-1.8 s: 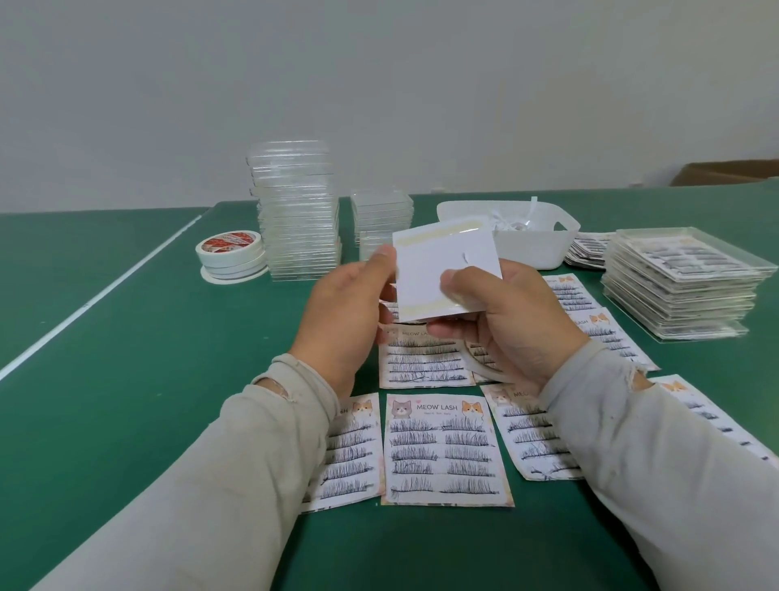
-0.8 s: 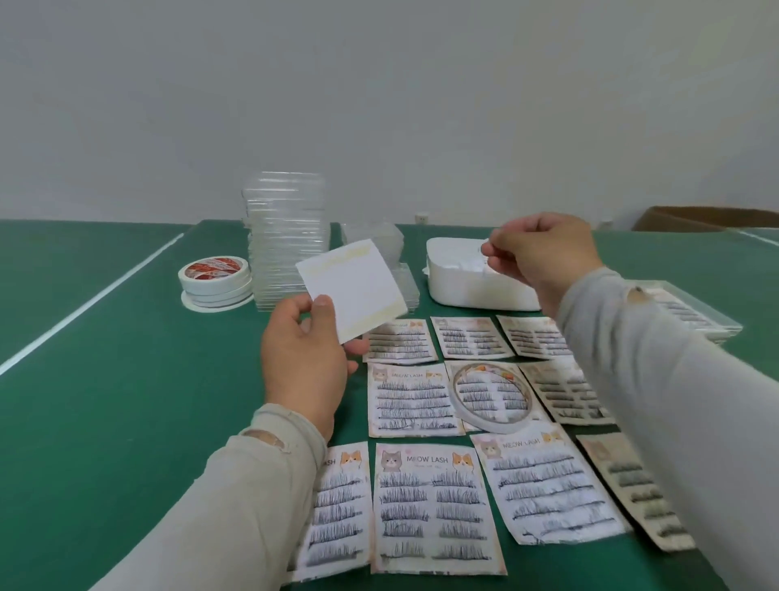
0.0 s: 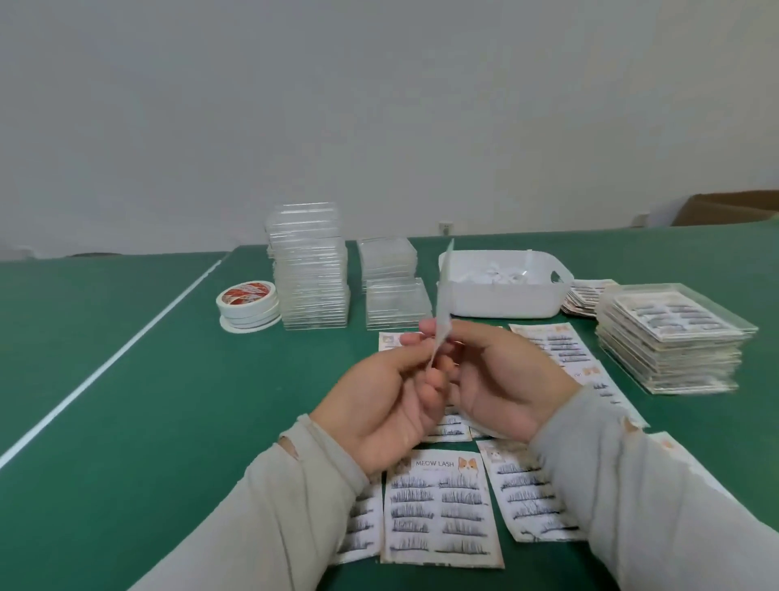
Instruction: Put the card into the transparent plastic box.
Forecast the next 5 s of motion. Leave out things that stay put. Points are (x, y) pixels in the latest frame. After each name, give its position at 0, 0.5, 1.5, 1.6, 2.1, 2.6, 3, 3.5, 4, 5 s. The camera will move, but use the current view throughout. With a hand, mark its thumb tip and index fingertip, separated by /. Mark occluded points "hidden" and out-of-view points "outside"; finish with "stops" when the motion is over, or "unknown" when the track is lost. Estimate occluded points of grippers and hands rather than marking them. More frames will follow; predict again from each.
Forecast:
false eyelash card: (443, 302) (506, 280) (464, 355) (457, 348) (435, 309) (435, 313) (475, 282) (510, 265) (411, 334) (406, 375)
clear hinged plastic box: (398, 296) (398, 296) (435, 362) (415, 349) (382, 338) (396, 344) (404, 364) (402, 389) (390, 378) (402, 377)
left hand: (445, 349)/(458, 350) (372, 314)/(387, 309) (411, 297)/(454, 321) (375, 290)/(424, 301) (326, 294)/(378, 297) (346, 294)/(389, 296) (367, 299)/(414, 313) (373, 304)/(435, 345) (336, 303)/(422, 309) (354, 302)/(408, 319)
right hand: (426, 330)/(405, 334) (529, 298)/(522, 305) (461, 354)/(431, 355) (459, 351)/(423, 347) (461, 330)/(431, 331) (458, 335)/(433, 337) (502, 307)/(473, 308) (541, 289)/(526, 288) (463, 352)/(466, 299) (434, 373)/(441, 336)

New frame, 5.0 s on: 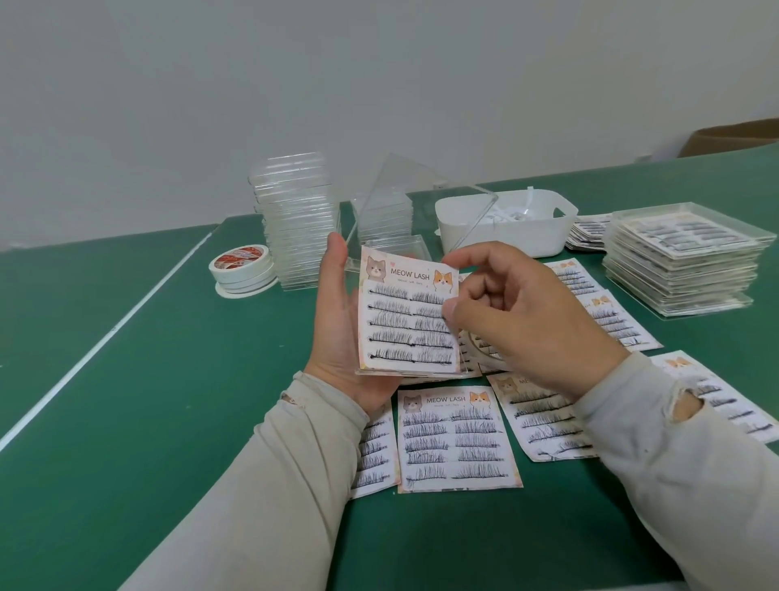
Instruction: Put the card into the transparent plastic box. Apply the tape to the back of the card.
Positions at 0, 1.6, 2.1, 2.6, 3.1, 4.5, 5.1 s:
false eyelash card: (409, 313) hidden (401, 297) (689, 170) (667, 212) (694, 219) (694, 219)
clear hinged plastic box: (405, 319) hidden (403, 297) (689, 169) (666, 210) (696, 217) (696, 217)
false eyelash card: (370, 453) (370, 453) (370, 453) (370, 453) (370, 453) (370, 453) (311, 351)
right hand: (438, 306)/(442, 266) (480, 275)/(450, 287) (400, 321)/(409, 302) (666, 194)/(715, 174) (642, 222)/(704, 207) (456, 296)/(468, 318) (459, 283)/(471, 310)

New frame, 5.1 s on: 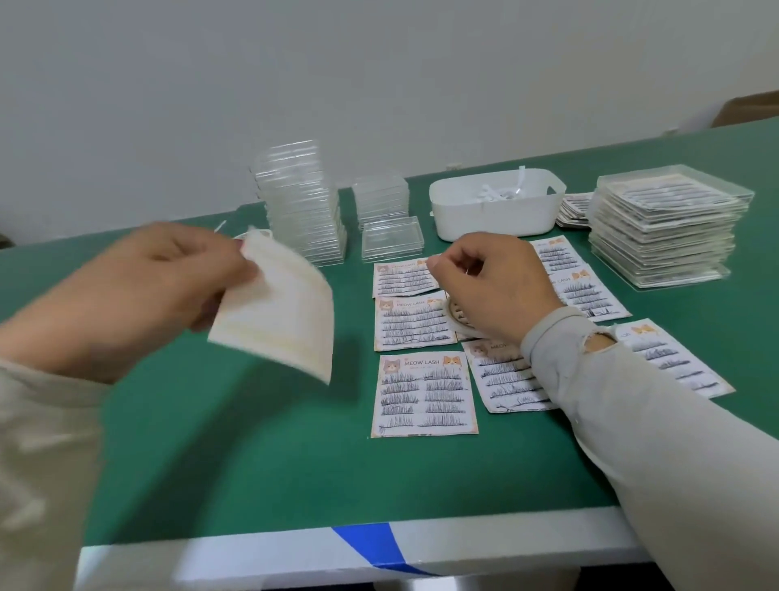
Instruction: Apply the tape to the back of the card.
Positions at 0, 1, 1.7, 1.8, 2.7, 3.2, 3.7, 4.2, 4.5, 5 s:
false eyelash card: (278, 305) (399, 269) (388, 279) (389, 277) (362, 263) (352, 253) (398, 278) (390, 276) (395, 273) (413, 286)
thin white tape roll: (475, 317) (475, 317) hidden hidden (471, 310) (467, 274) (455, 326) (467, 321) (474, 326) (491, 335)
left hand: (257, 260)/(234, 293) (395, 266)/(386, 244) (396, 281)/(401, 248) (397, 279)/(404, 249) (366, 254)/(357, 238) (356, 265)/(344, 229) (403, 271)/(426, 279) (401, 251)/(407, 267) (401, 254)/(414, 263) (405, 276)/(396, 222)
right hand: (430, 256)/(441, 280) (437, 272)/(442, 261) (428, 283)/(423, 266) (432, 265)/(434, 269) (456, 331)/(461, 321) (465, 256)/(463, 258) (439, 279)/(433, 280) (440, 271)/(440, 290) (442, 276)/(442, 287) (444, 273)/(442, 284)

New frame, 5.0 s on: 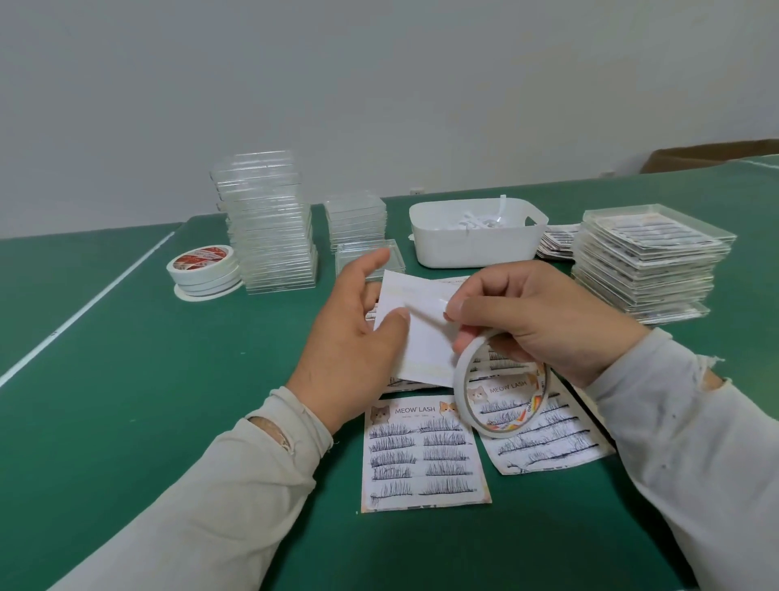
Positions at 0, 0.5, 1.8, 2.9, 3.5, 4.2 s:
false eyelash card: (422, 328) (429, 333) (430, 337) (431, 342) (419, 320) (406, 311)
thin white tape roll: (502, 381) (492, 379) (490, 374) (484, 376) (481, 370) (492, 357)
left hand: (399, 310)/(390, 248) (402, 308)/(412, 266) (398, 294)/(415, 272) (391, 289)/(411, 279) (403, 276)/(424, 288) (386, 271)/(414, 270)
right hand: (447, 309)/(448, 322) (429, 305)/(437, 320) (434, 305)/(447, 328) (425, 297)/(448, 326) (432, 295)/(434, 309) (441, 287)/(456, 309)

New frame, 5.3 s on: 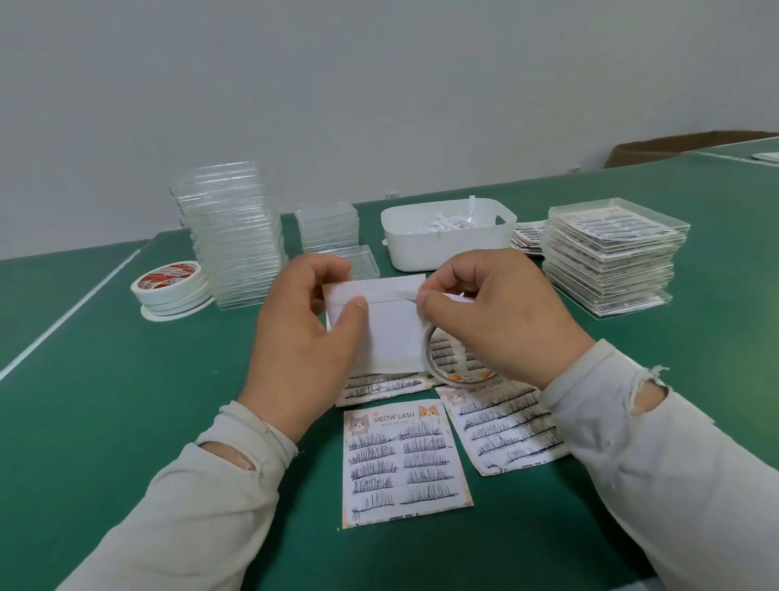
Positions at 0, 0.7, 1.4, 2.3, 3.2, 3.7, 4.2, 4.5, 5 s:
false eyelash card: (379, 324) (381, 334) (375, 317) (374, 278) (389, 266) (373, 274) (387, 269) (398, 275) (407, 272)
thin white tape roll: (465, 347) (452, 350) (454, 363) (456, 353) (448, 362) (457, 363) (462, 373) (458, 378) (464, 380)
left hand: (358, 297)/(356, 273) (394, 307)/(391, 312) (370, 284)/(377, 287) (365, 301)/(385, 287) (394, 302)/(395, 318) (367, 289)/(385, 302) (387, 317)/(368, 272) (400, 321)/(389, 274) (397, 324)/(393, 275)
right hand: (421, 295)/(422, 305) (392, 311)/(395, 314) (412, 297)/(419, 308) (435, 272)/(432, 294) (424, 298)/(398, 315) (413, 303)/(412, 321) (416, 296)/(418, 311) (407, 306)/(414, 324) (403, 311)/(412, 330)

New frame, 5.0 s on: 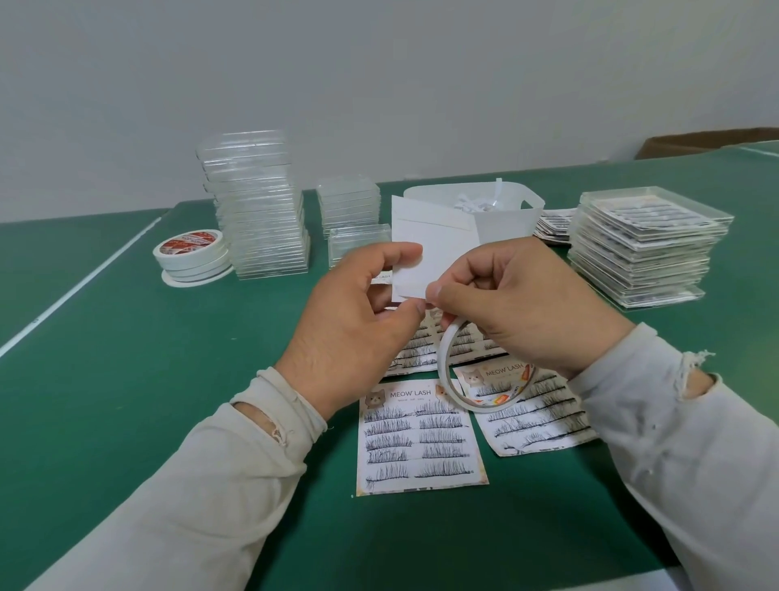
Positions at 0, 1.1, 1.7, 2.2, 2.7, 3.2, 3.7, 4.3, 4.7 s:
false eyelash card: (435, 249) (442, 249) (430, 227) (422, 225) (426, 223) (421, 225) (422, 224) (376, 213) (393, 207)
thin white tape roll: (487, 362) (489, 362) (475, 356) (483, 332) (503, 340) (498, 331) (483, 324) (478, 328) (474, 362)
left hand: (421, 301)/(420, 251) (408, 288)/(427, 250) (400, 274)/(411, 232) (395, 270)/(404, 227) (397, 270)/(407, 226) (376, 258)/(395, 214) (394, 261)/(389, 223) (415, 271)/(411, 239) (418, 272)/(422, 245)
right hand: (428, 288)/(437, 307) (430, 288)/(445, 308) (430, 290)/(420, 291) (433, 279)/(452, 271) (441, 269)/(464, 289) (450, 275)/(465, 284) (449, 262)/(459, 269) (427, 280)/(431, 290) (428, 287)/(435, 301)

